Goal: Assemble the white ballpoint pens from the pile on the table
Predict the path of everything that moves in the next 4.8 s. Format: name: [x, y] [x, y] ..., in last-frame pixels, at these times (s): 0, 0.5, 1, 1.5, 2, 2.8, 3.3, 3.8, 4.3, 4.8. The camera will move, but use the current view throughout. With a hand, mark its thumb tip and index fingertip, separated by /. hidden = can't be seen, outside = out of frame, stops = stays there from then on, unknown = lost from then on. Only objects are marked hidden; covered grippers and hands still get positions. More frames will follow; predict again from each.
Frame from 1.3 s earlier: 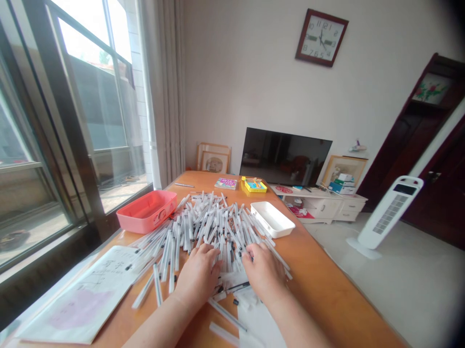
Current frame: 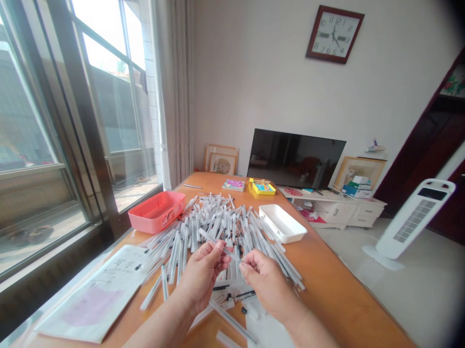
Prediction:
translucent white pen barrel: [217, 245] [217, 244] [216, 245] [218, 247] [213, 247] [193, 242] [230, 251] [226, 259] stops
left hand: [224, 244]/[226, 246] [223, 244]/[225, 245] [223, 244]/[224, 246] [223, 244]/[224, 249] [220, 242]/[216, 252] [209, 237]/[206, 243] [219, 241]/[226, 238] [214, 241]/[215, 242] [209, 239]/[210, 243] [209, 236]/[207, 250]
right hand: [241, 264]/[244, 270] [243, 261]/[242, 269] [242, 262]/[242, 274] [242, 266]/[243, 269] [249, 265]/[246, 265] [262, 260]/[259, 259] [245, 262]/[240, 280] [235, 272]/[239, 288] [232, 271]/[235, 282] [234, 271]/[239, 288]

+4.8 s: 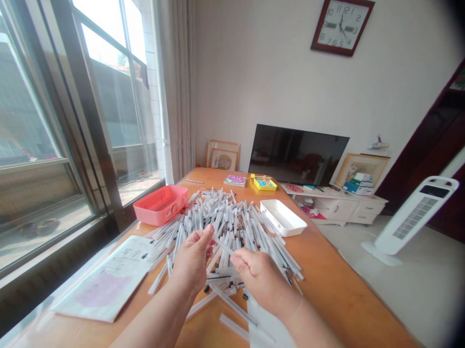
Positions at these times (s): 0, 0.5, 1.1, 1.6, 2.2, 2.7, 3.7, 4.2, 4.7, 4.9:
translucent white pen barrel: [227, 249] [227, 249] [228, 252] [231, 247] [236, 250] [239, 252] hidden hidden hidden hidden
white pen with black tip: hidden hidden hidden hidden hidden hidden hidden hidden [262, 227] [257, 235]
left hand: [213, 227]/[210, 240] [212, 226]/[216, 231] [214, 226]/[217, 238] [215, 228]/[220, 230] [220, 235]/[215, 244] [238, 260]/[238, 256] [228, 264]/[233, 252] [228, 268]/[234, 262] [221, 258]/[225, 256] [228, 254]/[231, 245]
right hand: [236, 259]/[241, 275] [237, 255]/[229, 270] [237, 263]/[240, 275] [246, 251]/[236, 267] [255, 251]/[251, 251] [249, 261]/[244, 259] [254, 252]/[253, 255] [244, 245]/[247, 248] [261, 225]/[261, 232] [259, 232]/[258, 238]

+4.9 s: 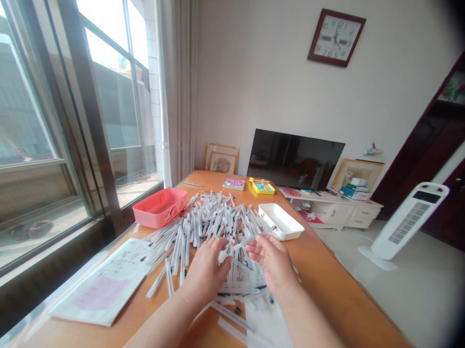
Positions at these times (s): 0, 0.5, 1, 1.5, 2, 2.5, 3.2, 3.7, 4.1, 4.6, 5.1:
white pen with black tip: [256, 238] [258, 242] [257, 240] [266, 236] [233, 247] [232, 249] [232, 251] [231, 248] [229, 248] [227, 248] [226, 251]
left hand: [228, 257]/[230, 247] [239, 253]/[240, 256] [241, 250]/[236, 266] [236, 248]/[234, 260] [222, 236]/[228, 231] [223, 238]/[228, 235] [217, 233]/[221, 232] [215, 232]/[217, 231] [214, 232]/[216, 231] [213, 232]/[213, 230] [213, 231]/[211, 234]
right hand: [258, 234]/[256, 241] [254, 236]/[250, 245] [257, 234]/[249, 243] [265, 231]/[259, 241] [238, 255]/[240, 272] [238, 256]/[237, 280] [233, 256]/[235, 269] [234, 255]/[236, 265] [233, 256]/[236, 267] [235, 255]/[235, 269] [236, 255]/[237, 272]

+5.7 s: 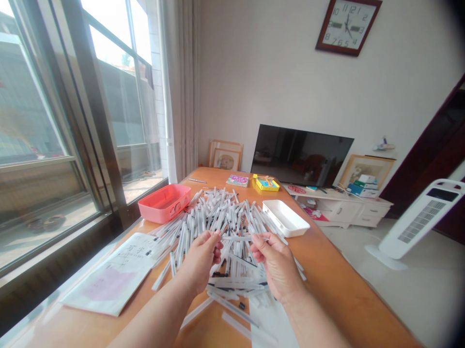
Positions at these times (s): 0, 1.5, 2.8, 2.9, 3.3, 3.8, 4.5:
white pen with black tip: [243, 238] [262, 240] hidden hidden hidden hidden hidden
left hand: [222, 232]/[219, 243] [229, 247]/[232, 247] [217, 262]/[224, 268] [215, 260]/[221, 267] [217, 256]/[223, 262] [229, 259]/[227, 265] [233, 260]/[228, 260]
right hand: [255, 237]/[254, 242] [278, 231]/[277, 236] [256, 251]/[254, 249] [250, 254]/[246, 254] [248, 257]/[245, 260] [254, 257]/[251, 258] [245, 255]/[244, 254]

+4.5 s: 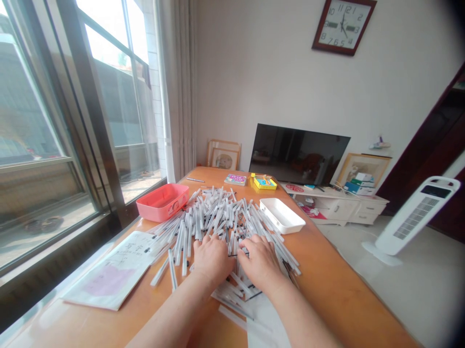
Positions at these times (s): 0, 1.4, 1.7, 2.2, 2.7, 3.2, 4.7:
translucent white ballpoint pen: hidden [248, 235] [247, 234] [247, 236] [242, 243] stops
left hand: [230, 256]/[225, 256] [231, 245]/[233, 236] [233, 242]/[235, 244] [236, 241]/[234, 251] [240, 251]/[236, 250] [245, 246]/[240, 261] [243, 244]/[243, 257]
right hand: [242, 251]/[241, 251] [263, 227]/[260, 231] [267, 225]/[259, 228] [269, 223]/[265, 231] [259, 227]/[255, 235] [260, 227]/[254, 235] [256, 230]/[248, 236]

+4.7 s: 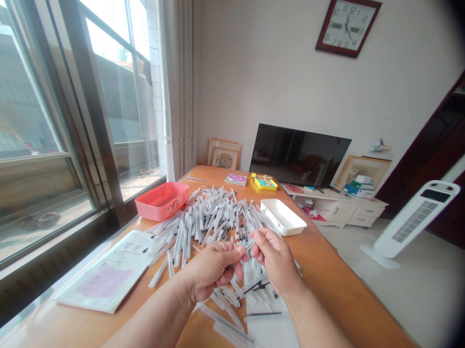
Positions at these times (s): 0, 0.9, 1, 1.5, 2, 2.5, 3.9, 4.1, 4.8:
translucent white ballpoint pen: [247, 246] [247, 245] [247, 245] [248, 245] [245, 245] [248, 246] [229, 237] [234, 229] [232, 212]
left hand: [246, 246]/[245, 260] [248, 249]/[243, 261] [248, 247]/[244, 262] [243, 246]/[246, 262] [246, 248]/[241, 263] [246, 246]/[244, 260] [223, 223]/[225, 220] [227, 219]/[228, 217] [230, 209]/[227, 214]
right hand: [258, 232]/[250, 238] [256, 233]/[251, 240] [257, 233]/[251, 240] [261, 231]/[253, 236] [255, 234]/[250, 252] [260, 232]/[250, 243] [237, 242]/[235, 260] [243, 233]/[239, 249] [249, 211]/[245, 222]

